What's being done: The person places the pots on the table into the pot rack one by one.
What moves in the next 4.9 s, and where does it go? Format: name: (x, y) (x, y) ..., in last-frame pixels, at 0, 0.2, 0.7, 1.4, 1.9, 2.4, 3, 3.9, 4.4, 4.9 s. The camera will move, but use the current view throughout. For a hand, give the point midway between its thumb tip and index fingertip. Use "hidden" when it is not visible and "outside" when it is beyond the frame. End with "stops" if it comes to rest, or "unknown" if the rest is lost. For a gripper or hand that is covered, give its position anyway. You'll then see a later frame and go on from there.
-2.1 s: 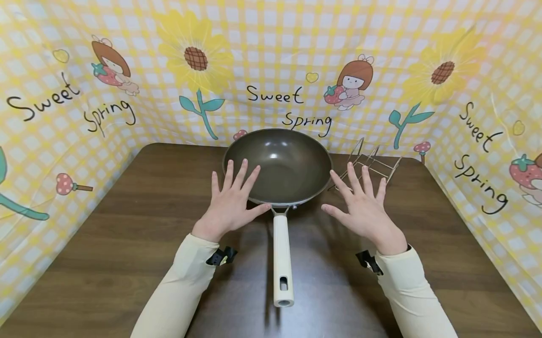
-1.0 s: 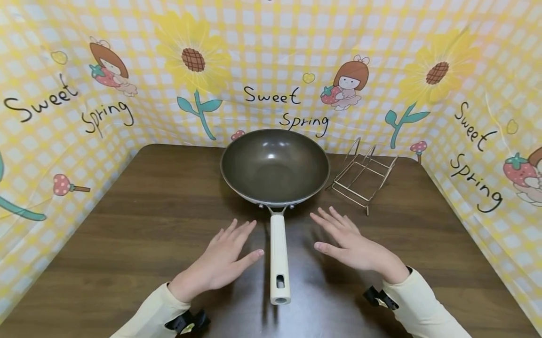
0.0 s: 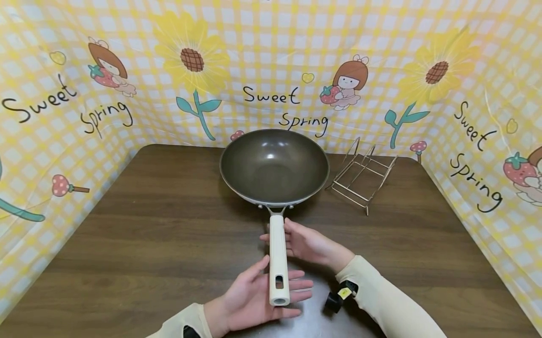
white wok with cream handle: (274, 169) (274, 169) (274, 169) (274, 169) (271, 166) (281, 147) (306, 111) (350, 94) (377, 81) (396, 73)
left hand: (277, 263) (278, 261) (278, 267) (277, 273) (279, 276) (278, 281) (282, 285) (282, 268) (286, 255) (306, 244)
right hand: (266, 224) (262, 221) (255, 218) (262, 224) (262, 225) (265, 220) (277, 209) (311, 191) (323, 184) (331, 175)

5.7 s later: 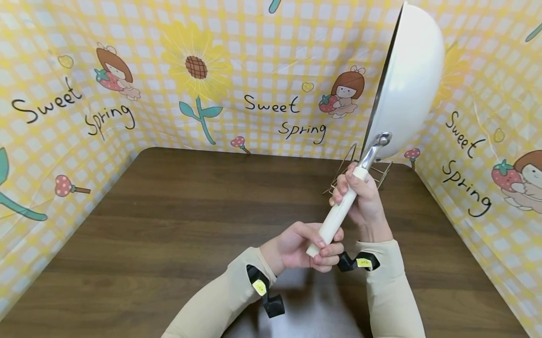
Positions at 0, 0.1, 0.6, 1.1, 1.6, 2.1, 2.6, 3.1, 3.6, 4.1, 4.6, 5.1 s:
white wok with cream handle: (405, 84) (409, 85) (410, 88) (393, 102) (388, 107) (382, 116) (372, 125) (368, 128) (366, 130) (365, 133) stops
left hand: (319, 242) (320, 241) (316, 234) (313, 231) (312, 230) (309, 231) (306, 235) (303, 242) (300, 248) (301, 250) (305, 249) (307, 246)

